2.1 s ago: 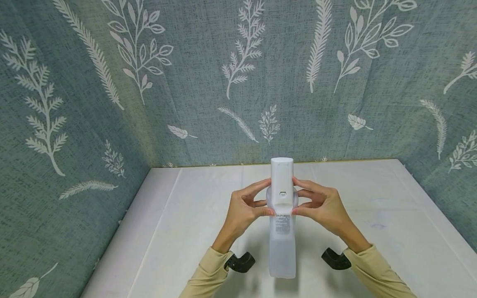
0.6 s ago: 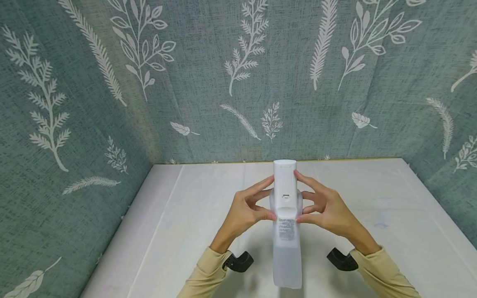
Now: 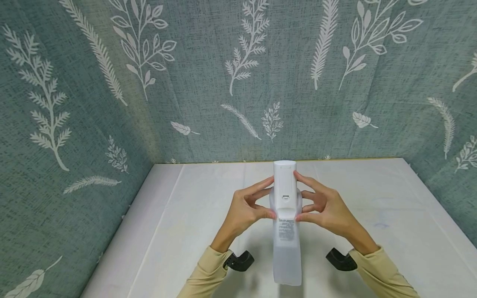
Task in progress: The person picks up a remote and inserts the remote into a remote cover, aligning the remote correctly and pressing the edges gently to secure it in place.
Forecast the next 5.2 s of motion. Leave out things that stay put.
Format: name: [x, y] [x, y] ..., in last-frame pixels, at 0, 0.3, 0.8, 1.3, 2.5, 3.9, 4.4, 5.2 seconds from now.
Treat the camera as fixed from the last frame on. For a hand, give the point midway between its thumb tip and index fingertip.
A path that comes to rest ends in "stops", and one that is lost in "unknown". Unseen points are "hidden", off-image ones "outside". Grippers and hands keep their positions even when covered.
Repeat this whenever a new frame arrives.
left hand: [269, 196] [270, 197] [270, 197] [271, 198] [269, 195] [267, 196] [272, 203] [271, 207]
right hand: [289, 196] [289, 196] [289, 196] [290, 197] [288, 194] [287, 194] [291, 183] [287, 185]

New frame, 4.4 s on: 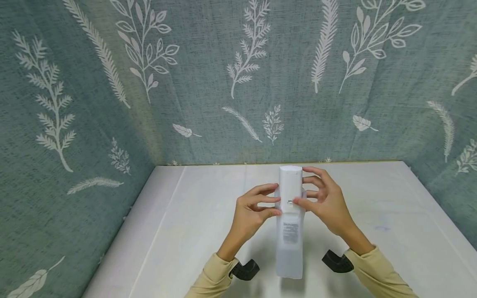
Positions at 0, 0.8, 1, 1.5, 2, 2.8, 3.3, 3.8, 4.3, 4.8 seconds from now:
white remote control: [291, 209] [289, 215] [289, 215] [281, 212] [283, 213] [288, 214] [290, 217] [290, 223] [287, 215] [286, 218]
translucent silicone remote cover: [290, 233] [288, 239] [287, 238] [281, 237] [286, 240] [286, 235] [291, 243] [290, 243] [287, 239] [288, 239]
left hand: [273, 204] [272, 208] [273, 206] [268, 195] [270, 192] [274, 200] [270, 212] [273, 207] [273, 198] [271, 195]
right hand: [292, 185] [287, 187] [287, 187] [287, 205] [290, 207] [292, 197] [292, 190] [291, 197] [292, 202] [294, 207]

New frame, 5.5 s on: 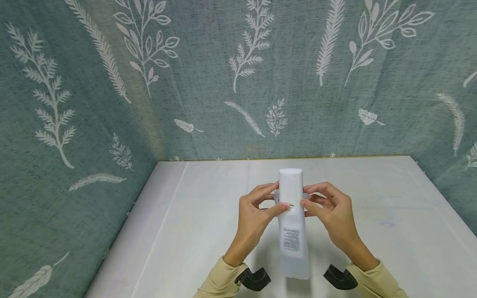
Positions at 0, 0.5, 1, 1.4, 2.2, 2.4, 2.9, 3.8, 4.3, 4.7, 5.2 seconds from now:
white remote control: [291, 215] [298, 218] [297, 221] [296, 219] [294, 217] [295, 218] [299, 215] [302, 216] [298, 227] [295, 233] [294, 225]
translucent silicone remote cover: [294, 233] [300, 238] [298, 239] [297, 235] [296, 236] [296, 234] [299, 230] [300, 228] [299, 239] [294, 245] [295, 236]
left hand: [279, 193] [279, 206] [278, 205] [280, 200] [280, 195] [281, 196] [290, 196] [284, 201] [279, 205] [279, 203] [278, 200]

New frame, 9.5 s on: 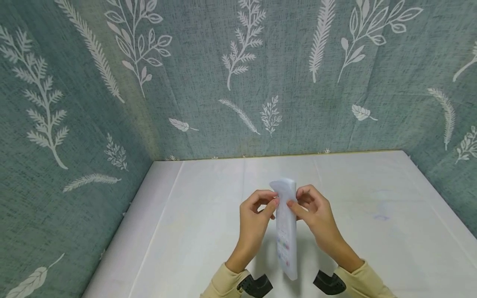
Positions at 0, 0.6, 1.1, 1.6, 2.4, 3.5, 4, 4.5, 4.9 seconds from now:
white remote control: [287, 227] [288, 225] [294, 227] [292, 229] [291, 226] [295, 229] [294, 232] [292, 226] [292, 217]
translucent silicone remote cover: [285, 229] [289, 232] [295, 235] [294, 236] [292, 233] [296, 235] [293, 238] [292, 230] [293, 222]
left hand: [272, 197] [270, 197] [271, 204] [271, 207] [271, 197] [276, 201] [275, 203] [276, 194] [277, 185]
right hand: [285, 200] [290, 201] [292, 201] [291, 205] [295, 203] [298, 202] [293, 197] [291, 192] [293, 187]

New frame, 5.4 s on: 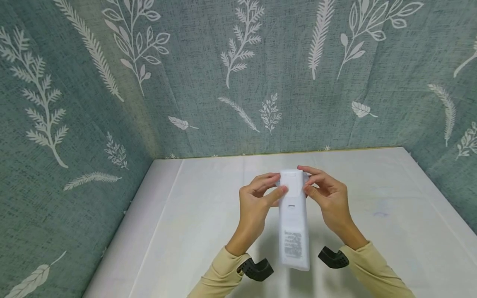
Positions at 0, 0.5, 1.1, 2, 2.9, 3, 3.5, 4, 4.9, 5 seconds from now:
translucent silicone remote cover: [294, 222] [292, 223] [290, 218] [291, 215] [290, 215] [291, 217] [295, 221] [292, 217] [291, 213] [290, 213]
left hand: [278, 181] [274, 187] [278, 187] [279, 192] [279, 187] [279, 187] [275, 193] [270, 187] stops

